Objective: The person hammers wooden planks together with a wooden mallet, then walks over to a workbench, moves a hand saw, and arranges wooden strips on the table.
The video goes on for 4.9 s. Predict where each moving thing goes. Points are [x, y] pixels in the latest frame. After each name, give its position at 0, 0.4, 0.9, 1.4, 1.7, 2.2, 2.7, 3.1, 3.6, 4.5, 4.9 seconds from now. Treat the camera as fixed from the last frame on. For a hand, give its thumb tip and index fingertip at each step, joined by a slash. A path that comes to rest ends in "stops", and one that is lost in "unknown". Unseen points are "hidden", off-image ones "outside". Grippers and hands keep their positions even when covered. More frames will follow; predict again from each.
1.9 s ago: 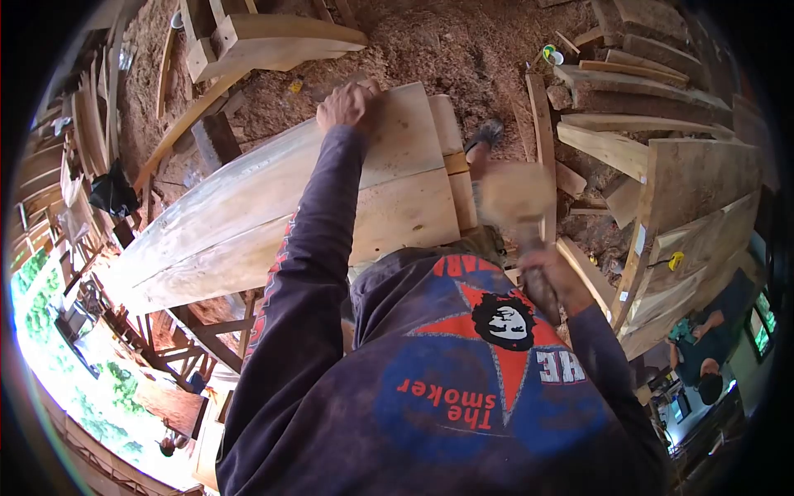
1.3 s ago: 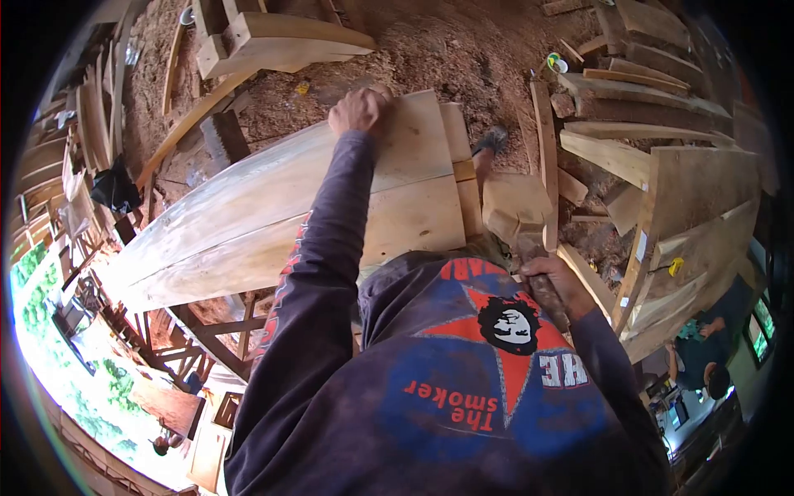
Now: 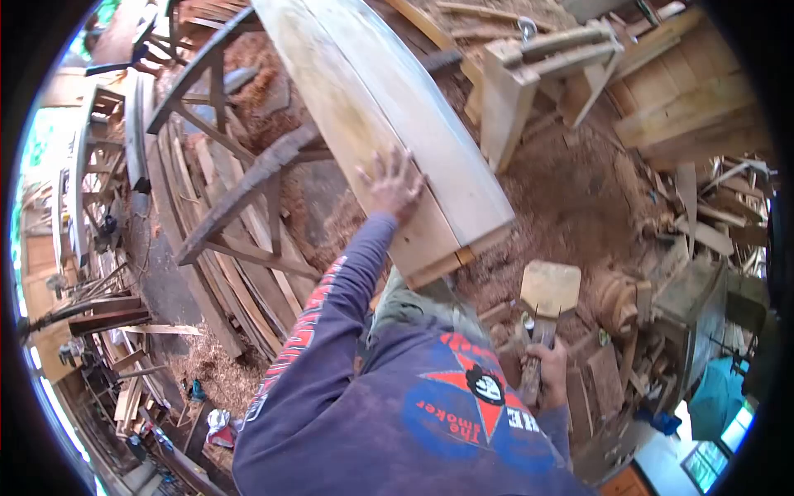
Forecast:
wooden mallet: [546, 312] [586, 285] [612, 251] [614, 124] [570, 36] [524, 17] outside outside outside outside outside
left hand: [424, 178]/[409, 151] [426, 179]/[409, 152] [432, 157]/[403, 147] [449, 134]/[407, 141] [433, 125]/[401, 134] [366, 58]/[338, 76] [362, 53]/[334, 67] [361, 57]/[334, 65] [360, 56]/[336, 63] [261, 15]/[253, 21] [246, 10]/[254, 24]
right hand: [533, 346]/[536, 338] [586, 312]/[589, 310] [623, 287]/[633, 288] [637, 145]/[639, 140] [600, 53]/[594, 47] [557, 28]/[557, 25] outside outside outside outside outside

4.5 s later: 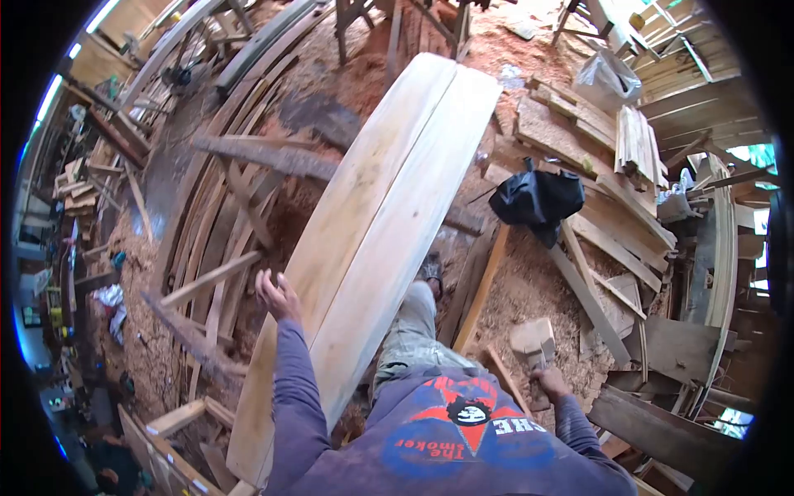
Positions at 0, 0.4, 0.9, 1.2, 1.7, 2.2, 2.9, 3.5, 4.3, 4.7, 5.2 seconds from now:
wooden mallet: [536, 351] [528, 172] [500, 144] [527, 160] [558, 177] [543, 148] [546, 143] [544, 138] [539, 139] [516, 97] [538, 126]
left hand: [280, 275]/[269, 270] [323, 176]/[317, 204] [319, 190]/[317, 210] [320, 190]/[319, 207] [322, 189]/[320, 205] [353, 112]/[341, 112] [363, 105]/[357, 131] [368, 108]/[362, 132] [398, 61]/[391, 79] [406, 59]/[392, 83] [471, 144]/[456, 127]
right hand: [531, 382]/[530, 381] [522, 181]/[518, 185] [493, 153]/[490, 158] [515, 163]/[514, 167] [557, 184]/[556, 187] [544, 153]/[542, 157] [544, 148]/[543, 153] [548, 144]/[545, 150] [537, 144]/[536, 150] [509, 102]/[507, 107] [540, 134]/[539, 140]

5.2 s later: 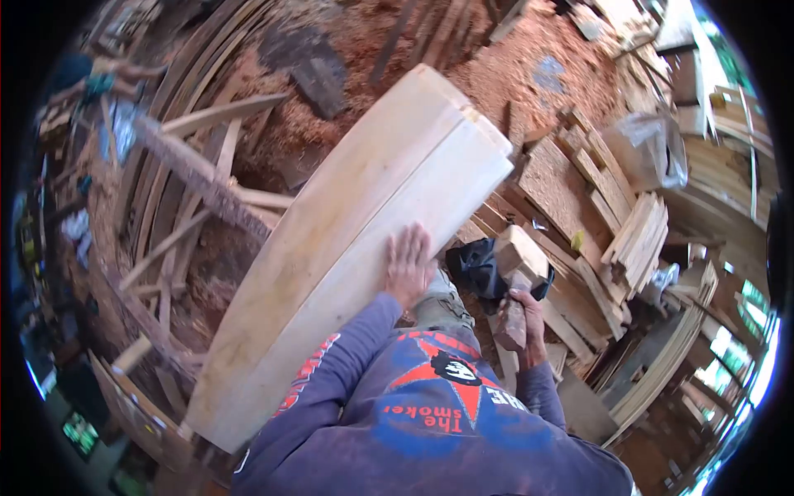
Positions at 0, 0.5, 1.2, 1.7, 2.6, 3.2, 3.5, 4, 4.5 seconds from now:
wooden mallet: [520, 275] [457, 229] [282, 303] [275, 317] [172, 401] [168, 398] [152, 345] [181, 299] [235, 166]
left hand: [427, 260]/[419, 230] [249, 365]/[236, 372] [263, 397]/[247, 397] [253, 410]/[242, 413] [230, 446]/[234, 438] [237, 440]/[241, 431] [234, 444]/[238, 436] [239, 417]/[231, 425] [242, 393]/[228, 392]
right hand: [514, 291]/[509, 294] [472, 288]/[477, 265] [320, 314]/[309, 299] [308, 333]/[299, 318] [174, 404]/[168, 396] [173, 404]/[167, 395] [152, 355]/[142, 343] [183, 305]/[175, 290] [242, 158]/[241, 151]

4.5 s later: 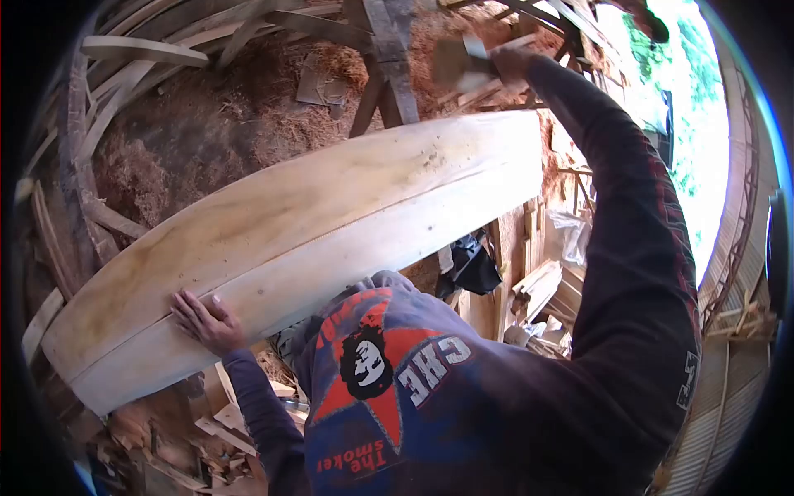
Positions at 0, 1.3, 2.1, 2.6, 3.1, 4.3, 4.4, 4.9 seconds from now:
wooden mallet: [474, 62] [411, 46] [310, 298] [290, 300] stops
left hand: [212, 297]/[183, 289] [216, 301]/[181, 297] [134, 368]/[115, 355] [81, 356]/[69, 355] [83, 352]/[70, 354] [49, 339]/[51, 329] [51, 341]/[53, 331] [53, 355]/[63, 345]
right hand: [509, 74]/[499, 66] [469, 74]/[459, 52] [341, 336]/[339, 312] [321, 295]/[297, 270] [307, 284]/[289, 256] [223, 415]/[234, 398] [226, 416]/[237, 398] [237, 428]/[250, 415]

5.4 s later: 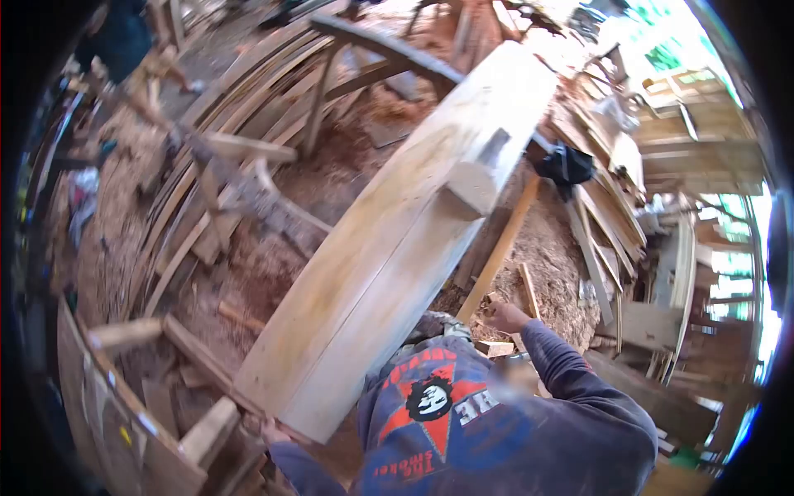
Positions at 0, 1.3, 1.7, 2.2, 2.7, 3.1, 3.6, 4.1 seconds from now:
left hand: [267, 413]/[265, 407] [268, 409]/[269, 405] [269, 415]/[268, 407] [230, 375]/[239, 367] [239, 384]/[251, 375] [176, 365]/[182, 361] [159, 291]/[160, 295] [130, 221]/[134, 224]
right hand: [487, 323]/[491, 309] [277, 425]/[260, 396] [300, 443]/[293, 412] [298, 417]/[306, 398] [263, 359]/[274, 348] [273, 358]/[283, 346] [245, 318]/[250, 307] [164, 139]/[173, 135]

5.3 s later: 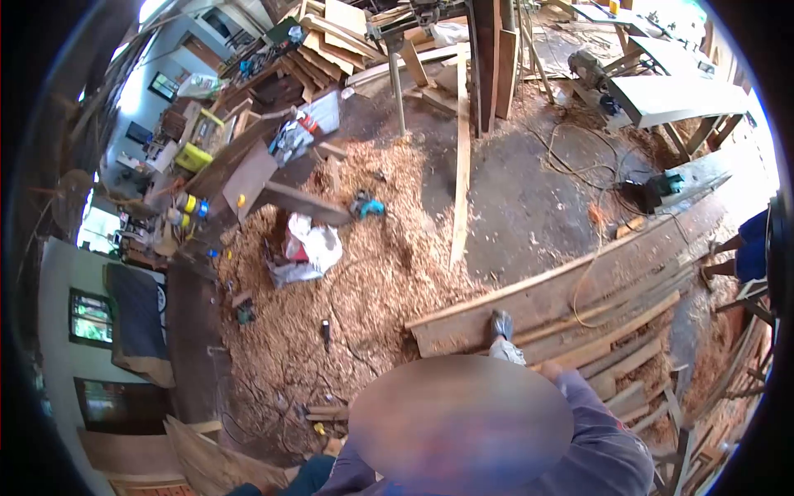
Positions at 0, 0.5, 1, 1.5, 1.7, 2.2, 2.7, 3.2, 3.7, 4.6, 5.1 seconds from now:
left hand: [367, 395]/[365, 398] [411, 317]/[412, 322] [366, 106]/[365, 108] [342, 74]/[344, 77] [338, 75]/[339, 78] [325, 35]/[325, 38] [365, 19]/[367, 22] outside outside outside outside
right hand: [531, 377]/[543, 372] [518, 275]/[521, 275] [459, 143]/[460, 146] [360, 24]/[362, 24] [356, 14]/[360, 12] [372, 13]/[377, 16] [379, 11]/[379, 13] [383, 14]/[382, 15] outside outside [586, 2]/[587, 4]

